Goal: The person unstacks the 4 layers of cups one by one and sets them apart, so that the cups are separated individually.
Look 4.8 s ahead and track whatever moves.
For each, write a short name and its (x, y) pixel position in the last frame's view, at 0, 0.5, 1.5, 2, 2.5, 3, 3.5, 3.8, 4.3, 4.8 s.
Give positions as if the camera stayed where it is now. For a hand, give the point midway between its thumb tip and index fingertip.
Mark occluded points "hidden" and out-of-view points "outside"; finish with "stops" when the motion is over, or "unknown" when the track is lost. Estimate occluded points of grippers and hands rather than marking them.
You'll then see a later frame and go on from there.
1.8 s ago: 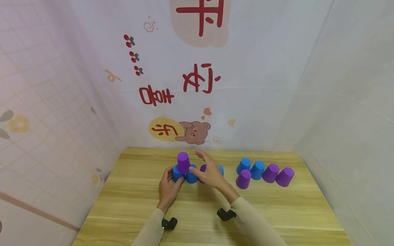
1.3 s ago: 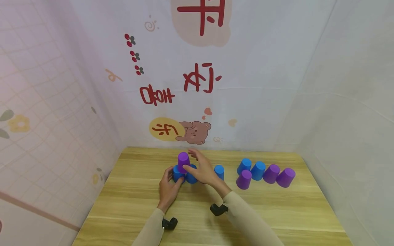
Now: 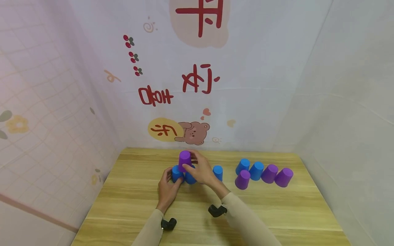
purple plastic cup: (185, 161) (196, 159) (224, 163) (240, 165) (254, 168) (262, 173) (260, 179) (258, 181) stops
right hand: (183, 159) (195, 158) (226, 162) (242, 164) (258, 167) (264, 173) (263, 179) (261, 181) stops

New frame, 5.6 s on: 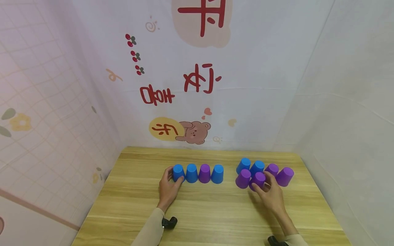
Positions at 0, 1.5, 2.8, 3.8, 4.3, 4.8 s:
right hand: (260, 180) (240, 167) (216, 166) (218, 171) (218, 170) (219, 167)

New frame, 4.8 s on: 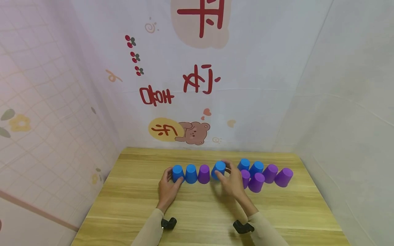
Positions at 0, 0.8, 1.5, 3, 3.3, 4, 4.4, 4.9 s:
blue plastic cup: (219, 170) (220, 168) (226, 167) (271, 172) (280, 174) (275, 185) (272, 186) (271, 185)
right hand: (219, 167) (220, 165) (227, 164) (276, 170) (283, 172) (279, 183) (276, 184) (275, 183)

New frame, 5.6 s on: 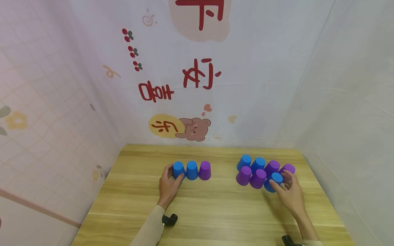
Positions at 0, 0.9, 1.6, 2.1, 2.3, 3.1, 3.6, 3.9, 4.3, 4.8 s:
purple plastic cup: (205, 171) (205, 171) (205, 171) (205, 171) (205, 171) (205, 170) (206, 170) (211, 168) (221, 164) (243, 165)
right hand: (279, 177) (268, 167) (221, 165) (206, 168) (206, 169) (204, 168) (206, 168) (210, 166) (221, 163) (245, 163)

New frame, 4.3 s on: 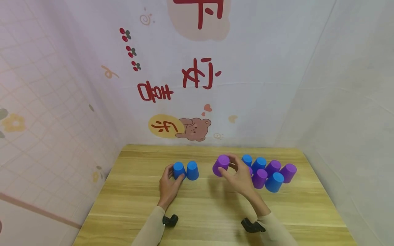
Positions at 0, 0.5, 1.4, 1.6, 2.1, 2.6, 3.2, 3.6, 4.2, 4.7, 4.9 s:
purple plastic cup: (221, 165) (244, 166) (287, 171) (295, 173) (300, 181) (294, 187) stops
right hand: (222, 164) (246, 164) (292, 169) (300, 172) (305, 179) (299, 185) (297, 185) (296, 186) (295, 185) (298, 181) (300, 180)

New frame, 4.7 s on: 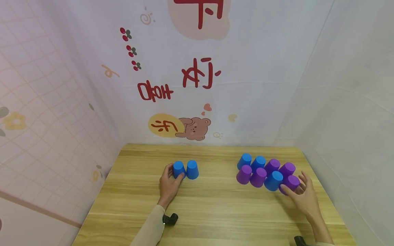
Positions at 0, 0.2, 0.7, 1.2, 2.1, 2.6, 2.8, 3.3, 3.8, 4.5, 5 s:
right hand: (296, 180) (298, 179) (301, 176) (294, 168) (239, 162) (216, 163) (210, 163) (198, 165) (192, 165) stops

